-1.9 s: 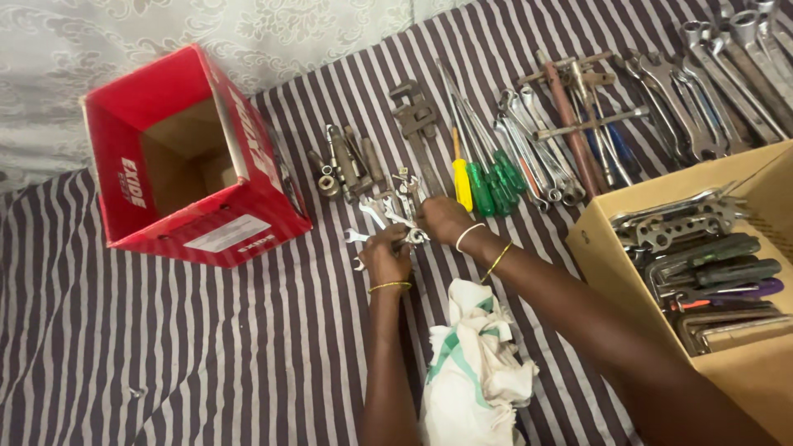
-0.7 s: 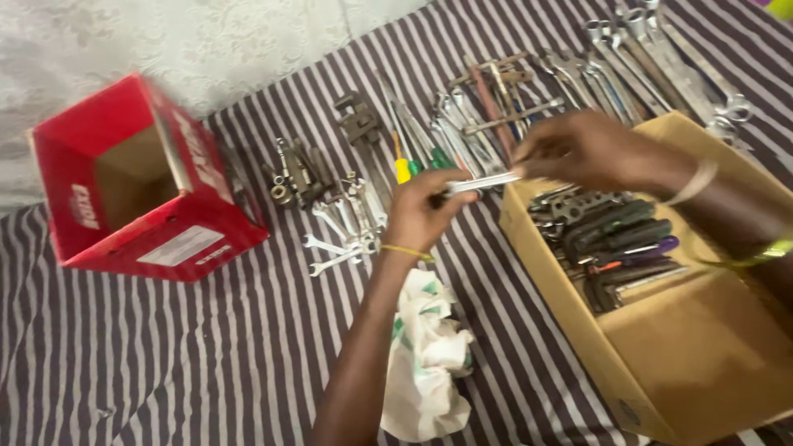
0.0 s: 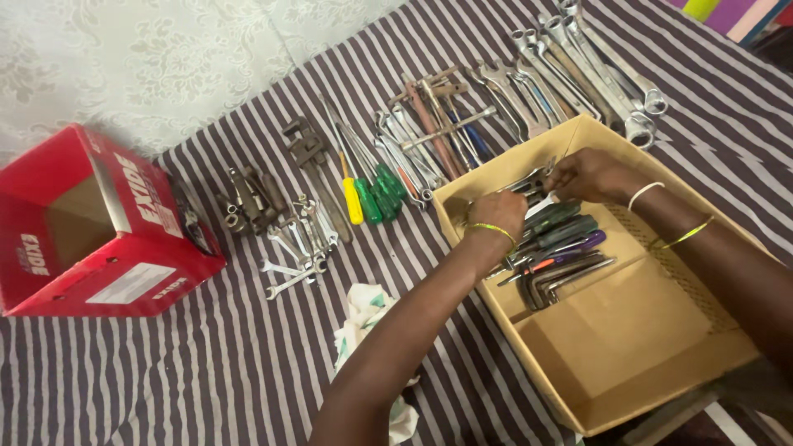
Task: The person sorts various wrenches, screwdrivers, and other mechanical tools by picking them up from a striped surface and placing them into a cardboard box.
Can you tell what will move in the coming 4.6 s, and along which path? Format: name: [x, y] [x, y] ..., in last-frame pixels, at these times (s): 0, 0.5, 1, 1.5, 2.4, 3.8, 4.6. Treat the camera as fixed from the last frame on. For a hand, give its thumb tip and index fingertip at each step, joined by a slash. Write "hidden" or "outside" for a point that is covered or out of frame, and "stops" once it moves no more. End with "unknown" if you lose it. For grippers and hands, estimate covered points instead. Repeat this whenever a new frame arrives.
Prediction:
slim silver open-ended wrench: [292, 281] [292, 281] [292, 281] [292, 281] [308, 283] [537, 201] [540, 194]
left hand: [508, 214]/[510, 215] [511, 212]/[514, 213] [507, 215]/[511, 215] [476, 205]/[476, 194] [302, 288]/[300, 281] [510, 203]/[515, 199] [519, 217]/[507, 207]
right hand: [557, 199]/[550, 190] [552, 201]/[549, 192] [551, 203]/[550, 191] [536, 167]/[537, 158] [332, 271]/[330, 269] [567, 196]/[563, 185] [571, 192]/[570, 178]

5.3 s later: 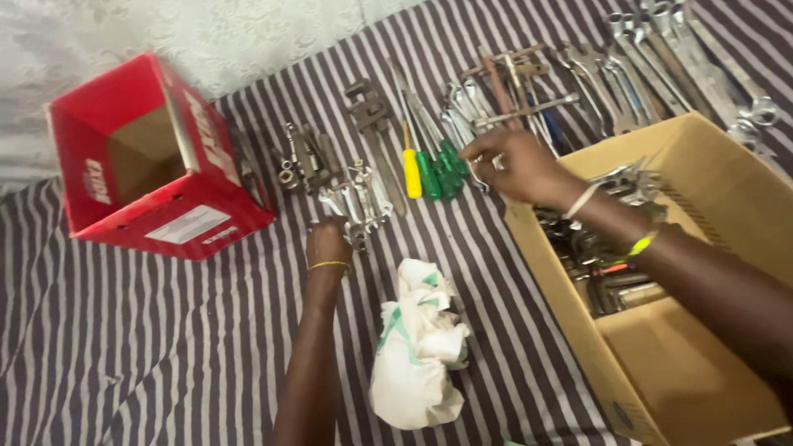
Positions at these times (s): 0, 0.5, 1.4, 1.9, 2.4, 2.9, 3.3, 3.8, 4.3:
shiny open-ended wrench: [338, 235] [339, 241] [494, 167] [621, 172] [605, 181] [601, 185] stops
left hand: [337, 232]/[347, 218] [331, 245]/[342, 240] [464, 191]/[465, 171] [594, 184]/[598, 173] [574, 189]/[579, 185] [570, 193]/[567, 195] [568, 195]/[569, 197] [493, 160]/[492, 149] [360, 217]/[345, 220]
right hand: [476, 172]/[466, 158] [382, 237]/[373, 231] [535, 158]/[523, 140] [662, 168]/[660, 157] [625, 178]/[625, 174] [623, 179]/[620, 172] [622, 182]/[621, 175] [618, 125]/[617, 119] [395, 197]/[391, 195]

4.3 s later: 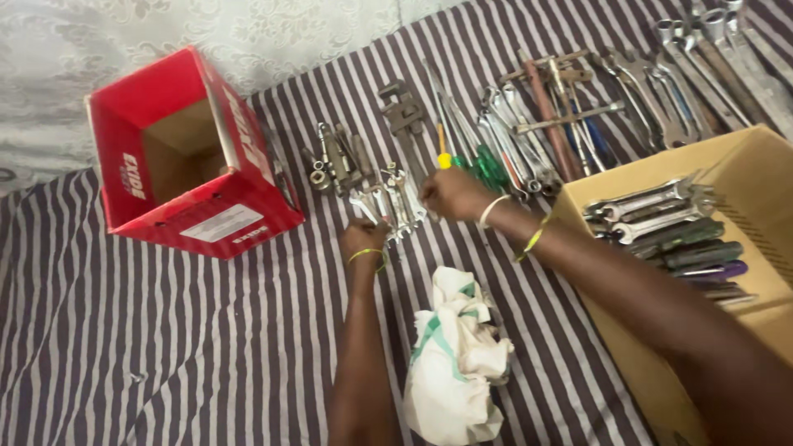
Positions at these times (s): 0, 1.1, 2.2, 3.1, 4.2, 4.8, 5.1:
dark tarnished open-ended wrench: hidden [407, 203] [653, 187] [651, 196] [638, 195] stops
left hand: [387, 222]/[371, 224] [395, 218]/[396, 213] [613, 196]/[619, 194] [616, 205]/[615, 205] [388, 229]/[372, 234] [397, 243]/[376, 249] [388, 247]/[376, 251]
right hand: [427, 203]/[423, 201] [441, 199]/[417, 190] [691, 186]/[691, 175] [686, 191]/[678, 182] [448, 192]/[443, 186] [406, 228]/[397, 226] [409, 228]/[399, 227]

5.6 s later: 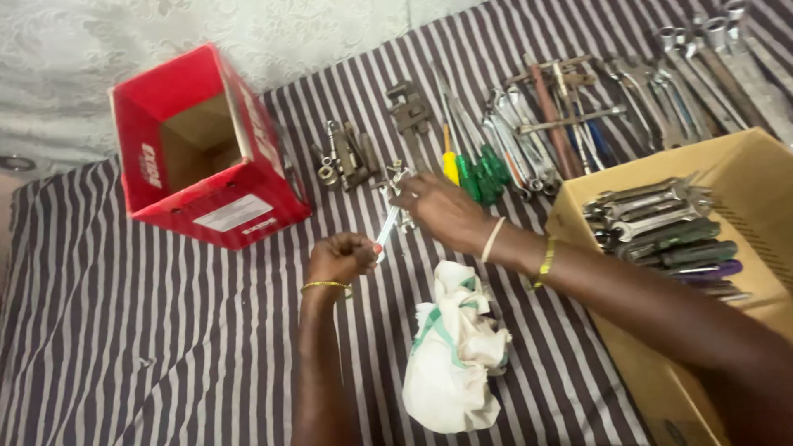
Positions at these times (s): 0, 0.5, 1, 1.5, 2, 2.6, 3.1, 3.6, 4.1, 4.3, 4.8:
bright chrome open-ended wrench: [388, 225] [655, 167] [649, 205] [641, 213] [644, 215] [659, 213] stops
small silver open-ended wrench: hidden hidden hidden hidden [402, 206] [402, 206] [402, 206] [402, 206] [398, 209] [385, 204] [380, 209]
left hand: [374, 246]/[373, 244] [596, 189]/[590, 182] [601, 206]/[600, 200] [594, 215]/[597, 210] [598, 217]/[602, 211] [499, 185]/[499, 176] [363, 207]/[355, 200] [394, 212]/[381, 209] [383, 211]/[379, 209] stops
right hand: [425, 210]/[393, 199] [726, 146]/[726, 129] [702, 194]/[695, 187] [672, 199]/[669, 194] [674, 197]/[668, 193] [642, 145]/[642, 137] [407, 185]/[406, 181] [408, 211]/[414, 208] [403, 213]/[408, 205] [389, 219]/[394, 212] [409, 210]/[420, 195]

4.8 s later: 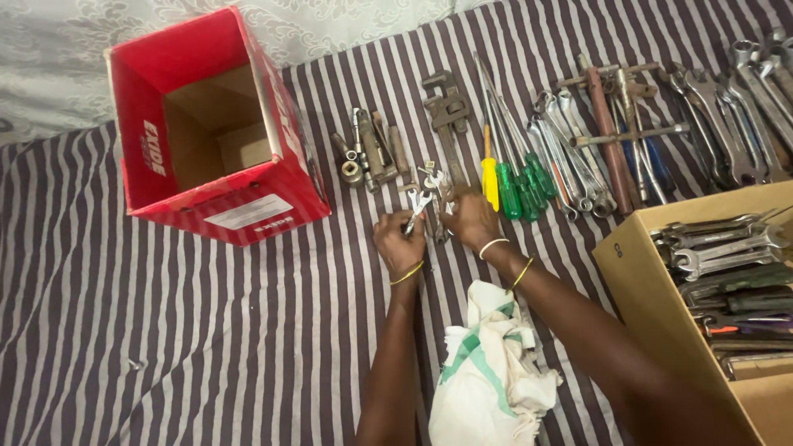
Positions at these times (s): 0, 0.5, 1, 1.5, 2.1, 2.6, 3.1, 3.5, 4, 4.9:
small silver open-ended wrench: [415, 214] [413, 208] [407, 203] [530, 213] [720, 228] [698, 233] [701, 237] [756, 225] [741, 236] [735, 236]
small tarnished open-ended wrench: hidden [450, 214] [467, 215] [618, 208] [770, 234] [736, 235] [728, 233] hidden hidden hidden
left hand: [419, 216]/[411, 216] [413, 213]/[406, 216] [407, 211]/[403, 214] [545, 178]/[537, 185] [706, 247]/[693, 226] [681, 247]/[664, 235] [677, 251]/[662, 239] [739, 241]/[736, 222] [697, 238]/[690, 233] [708, 242]/[695, 239]
right hand: [441, 216]/[454, 201] [441, 214]/[456, 216] [455, 196]/[457, 202] [673, 201]/[656, 200] [781, 255]/[776, 243] [746, 245]/[734, 235] [741, 245]/[722, 232] [789, 223]/[772, 211] [772, 231]/[767, 223] [750, 230]/[744, 222]

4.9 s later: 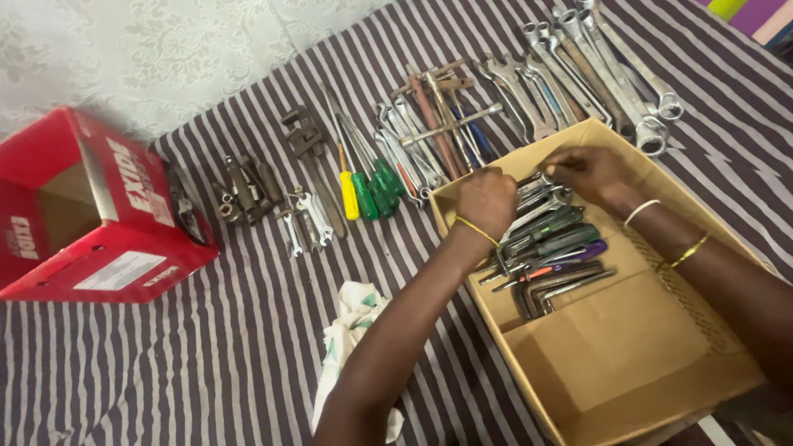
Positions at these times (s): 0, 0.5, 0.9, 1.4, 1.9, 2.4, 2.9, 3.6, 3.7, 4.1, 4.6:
short bright open-ended wrench: [315, 218] [315, 218] [315, 218] [315, 218] [315, 218] [315, 218] [303, 206] [445, 165] [485, 167] [542, 187] [540, 193]
short steel open-ended wrench: [322, 214] [322, 214] [322, 214] [322, 214] [322, 214] [319, 209] [307, 219] [539, 171] [569, 196] [566, 212] [557, 216]
left hand: [510, 194]/[503, 194] [346, 203]/[341, 193] [334, 235]/[328, 226] [311, 232]/[296, 217] [308, 234]/[297, 221] [311, 236]/[302, 220] [306, 215]/[310, 211] [447, 156]/[451, 149] [482, 166]/[484, 158] [538, 195]/[538, 186] [529, 203]/[531, 192]
right hand: [549, 174]/[548, 168] [459, 137]/[458, 131] [338, 196]/[336, 188] [331, 218]/[339, 217] [319, 230]/[340, 220] [321, 223]/[329, 218] [299, 224]/[318, 223] [570, 187]/[566, 179] [588, 211]/[581, 204] [582, 227]/[579, 228] [580, 231]/[574, 232]

